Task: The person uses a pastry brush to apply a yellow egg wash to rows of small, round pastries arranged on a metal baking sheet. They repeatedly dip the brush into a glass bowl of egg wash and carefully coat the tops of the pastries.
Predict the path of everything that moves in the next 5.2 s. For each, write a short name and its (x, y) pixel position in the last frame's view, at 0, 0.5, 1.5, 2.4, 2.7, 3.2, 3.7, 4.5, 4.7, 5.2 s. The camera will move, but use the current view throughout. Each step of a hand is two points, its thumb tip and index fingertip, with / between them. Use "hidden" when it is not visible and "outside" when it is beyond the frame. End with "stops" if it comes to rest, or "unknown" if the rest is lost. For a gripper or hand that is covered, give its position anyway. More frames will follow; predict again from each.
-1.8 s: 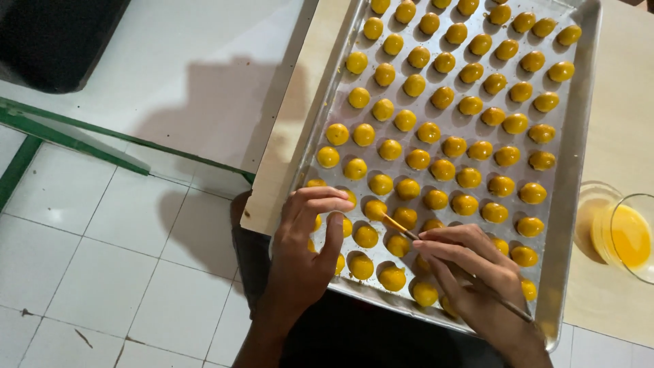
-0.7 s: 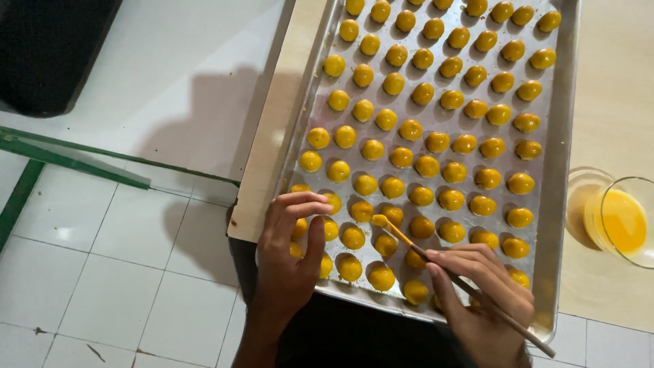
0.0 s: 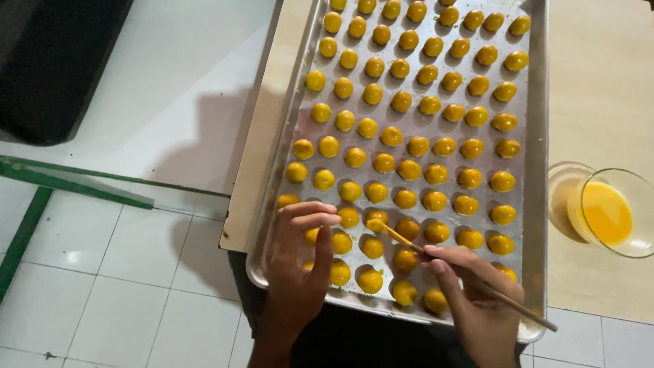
wooden-handled pastry brush: (462, 274) (619, 301) outside outside outside outside outside (460, 230) (434, 222) (432, 230)
left hand: (327, 225)/(337, 222) (466, 244)/(485, 244) (540, 272)/(563, 280) (531, 272)/(550, 277) (515, 266)/(534, 270) (524, 271)/(545, 275) (512, 275)/(530, 277) (318, 229)/(326, 230) stops
right hand: (432, 264)/(428, 250) (582, 271)/(587, 266) outside outside outside outside outside (428, 223)/(423, 208) (401, 217)/(396, 206) (396, 226)/(389, 218)

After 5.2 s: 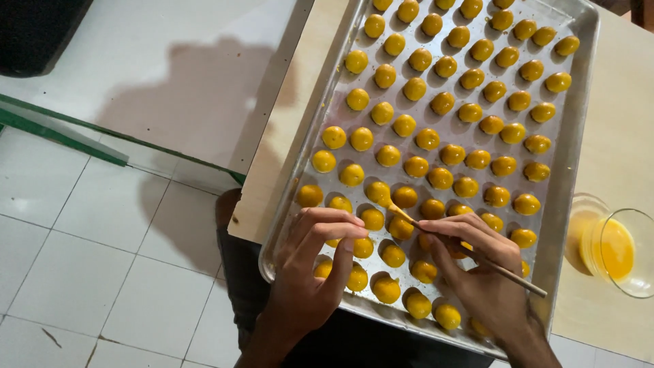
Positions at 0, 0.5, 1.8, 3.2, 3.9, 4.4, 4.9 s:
wooden-handled pastry brush: (465, 248) (471, 218) (464, 192) (448, 227) (465, 216) (480, 202) (478, 190)
right hand: (424, 237)/(418, 228) (430, 208)/(426, 202) (422, 180)/(418, 182) (405, 221)/(402, 210) (423, 215)/(418, 204) (442, 194)/(435, 188) (436, 186)/(431, 181)

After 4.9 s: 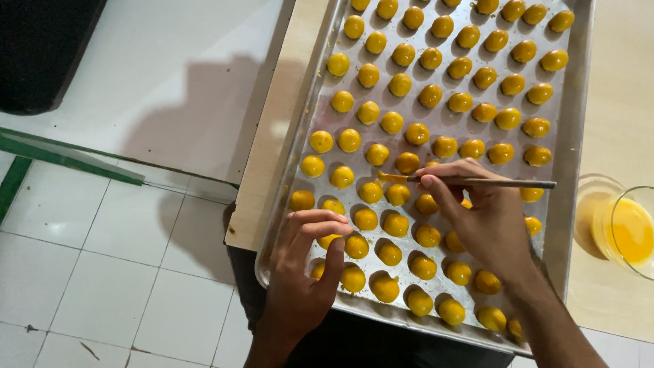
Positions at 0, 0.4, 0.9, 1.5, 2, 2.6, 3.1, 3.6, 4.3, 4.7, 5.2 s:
wooden-handled pastry brush: (466, 181) (471, 212) (468, 224) (466, 195) (467, 174) (470, 209) (551, 292) outside outside outside outside
left hand: (340, 239)/(348, 231) (338, 236)/(347, 230) (340, 237)/(348, 231) (338, 237)/(347, 231) (337, 237)/(347, 231) (342, 239)/(349, 231) (346, 237)/(355, 232) (441, 268)/(453, 270) (542, 312)/(559, 318) (558, 309)/(569, 314) (541, 303)/(553, 308)
right hand: (424, 180)/(419, 176) (422, 207)/(418, 199) (424, 222)/(416, 213) (423, 192)/(415, 185) (424, 168)/(420, 171) (428, 202)/(424, 193) (514, 273)/(513, 257) outside outside outside outside

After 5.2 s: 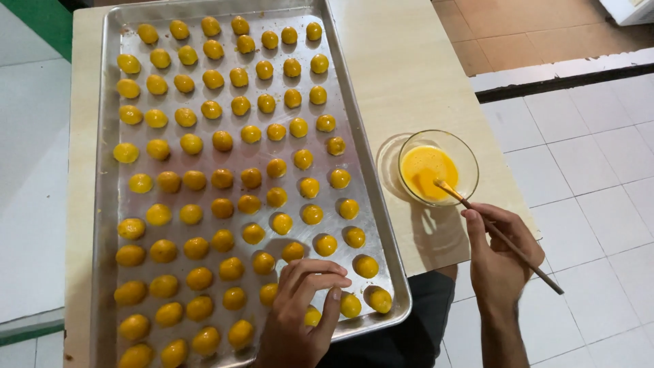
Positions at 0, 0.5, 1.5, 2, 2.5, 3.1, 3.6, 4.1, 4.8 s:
wooden-handled pastry brush: (499, 237) (499, 234) (476, 233) (492, 234) (469, 236) (423, 234) (422, 237) (421, 257) (438, 252)
left hand: (336, 286)/(346, 285) (331, 287)/(341, 287) (326, 291)/(336, 291) (314, 298)/(324, 296) (296, 303)/(306, 301) (308, 288)/(316, 289) (306, 284)/(316, 287) (283, 299)/(291, 297) (180, 338)/(187, 335)
right hand: (469, 211)/(474, 206) (469, 206)/(469, 197) (455, 212)/(458, 199) (473, 209)/(471, 199) (440, 211)/(443, 207) (389, 221)/(388, 212) (389, 224)/(387, 216) (390, 243)/(386, 237) (425, 232)/(425, 233)

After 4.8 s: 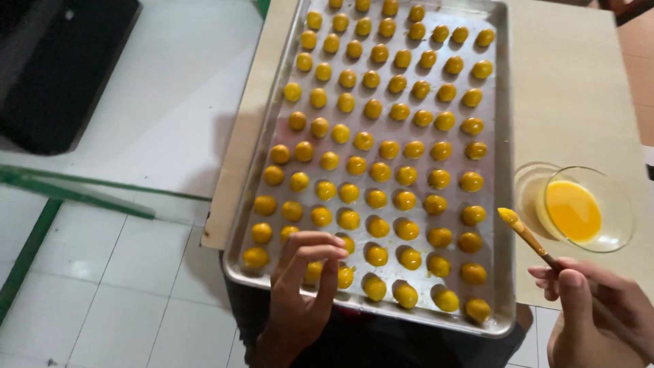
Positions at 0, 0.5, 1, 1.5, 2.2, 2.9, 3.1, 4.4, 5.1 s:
wooden-handled pastry brush: (580, 286) (414, 286) (358, 273) (347, 263) (347, 273) (328, 297) (333, 293) (333, 260) (326, 284)
left hand: (333, 255)/(342, 256) (229, 245)/(240, 241) (235, 243)/(240, 237) (238, 237)/(245, 232) (240, 236)/(246, 230) (239, 237)/(244, 231) (238, 238)/(244, 232) (230, 238)/(241, 232) (232, 239)/(242, 232)
right hand: (575, 261)/(568, 263) (376, 264)/(378, 256) (322, 261)/(319, 258) (311, 251)/(307, 245) (309, 260)/(305, 252) (295, 282)/(291, 273) (299, 282)/(295, 273) (298, 251)/(291, 241) (296, 276)/(280, 263)

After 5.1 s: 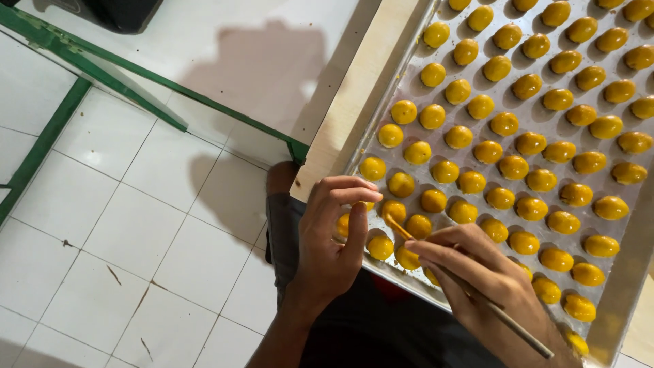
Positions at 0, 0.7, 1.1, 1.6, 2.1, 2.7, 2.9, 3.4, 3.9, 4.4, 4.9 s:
wooden-handled pastry brush: (469, 287) (501, 247) (489, 287) (482, 304) outside outside outside outside outside outside outside
metal baking sheet of round pastries: (517, 135) (517, 135) (517, 135) (517, 135) (517, 135) (517, 135) (517, 135) (511, 133) (534, 136) (550, 139) (578, 146)
left hand: (362, 203)/(375, 198) (363, 203)/(376, 199) (361, 202)/(374, 198) (371, 207)/(384, 205) (481, 246)/(498, 253) (609, 344)/(629, 357) outside outside outside outside outside
right hand: (423, 264)/(407, 244) (449, 228)/(440, 222) (432, 255)/(429, 246) (437, 274)/(432, 258) (607, 303)/(617, 294) outside outside outside outside outside outside

